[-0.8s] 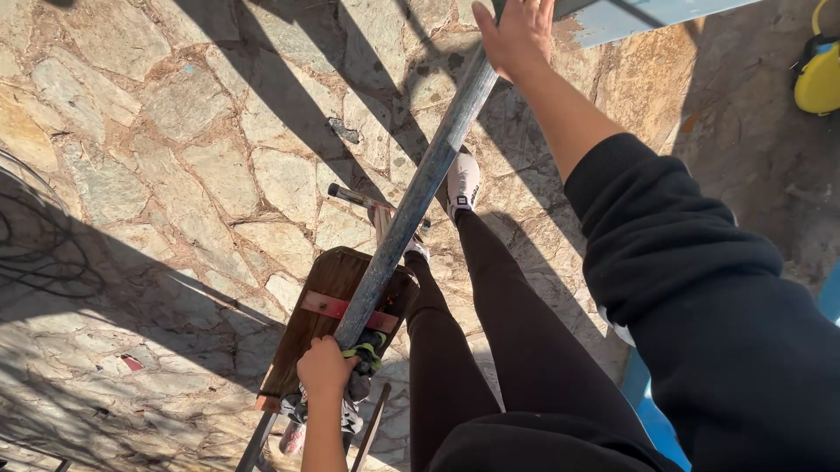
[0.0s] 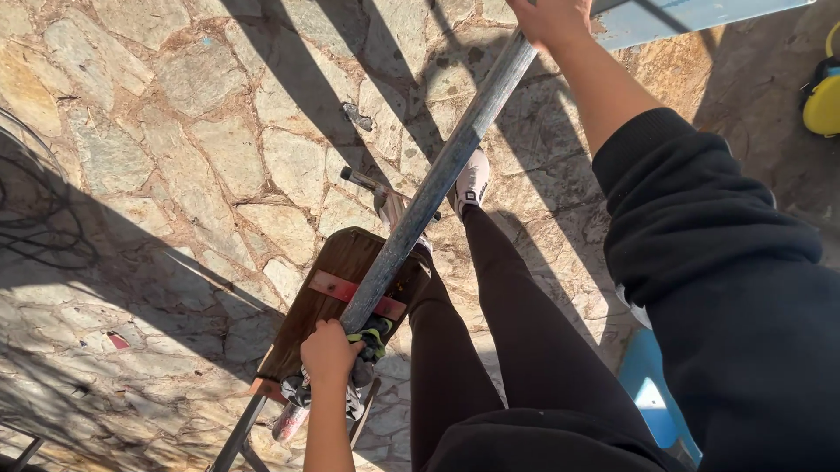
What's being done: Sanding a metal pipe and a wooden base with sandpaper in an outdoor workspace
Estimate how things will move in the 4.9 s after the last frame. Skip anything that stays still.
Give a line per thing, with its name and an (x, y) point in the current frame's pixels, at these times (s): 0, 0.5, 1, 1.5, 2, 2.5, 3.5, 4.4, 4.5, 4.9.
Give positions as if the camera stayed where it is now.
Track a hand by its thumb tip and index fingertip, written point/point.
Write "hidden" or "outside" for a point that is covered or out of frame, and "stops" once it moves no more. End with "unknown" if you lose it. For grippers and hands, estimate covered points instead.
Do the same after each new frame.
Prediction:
dark sandpaper piece: (453, 127) (403, 207) (526, 3) (505, 80) (507, 76) (535, 83) (620, 284) (648, 431) (656, 431) (710, 405)
dark gray rag with green trim: (365, 351) (364, 352) (362, 349) (393, 295) (390, 225) (408, 188) (400, 215) (359, 324) (355, 335) (365, 335)
left hand: (364, 344)/(334, 333) (363, 343)/(335, 335) (362, 344)/(332, 337) (374, 313)/(351, 299) (427, 265)/(352, 222) (413, 216)/(388, 191) (422, 251)/(393, 208) unknown
right hand: (531, 5)/outside (371, 245)/(397, 191) outside (463, 94)/(532, 67) (465, 95)/(531, 69) (533, 85)/(558, 53) (636, 275)/(650, 266) (666, 427)/(683, 413) (664, 434)/(679, 421) (707, 410)/(716, 396)

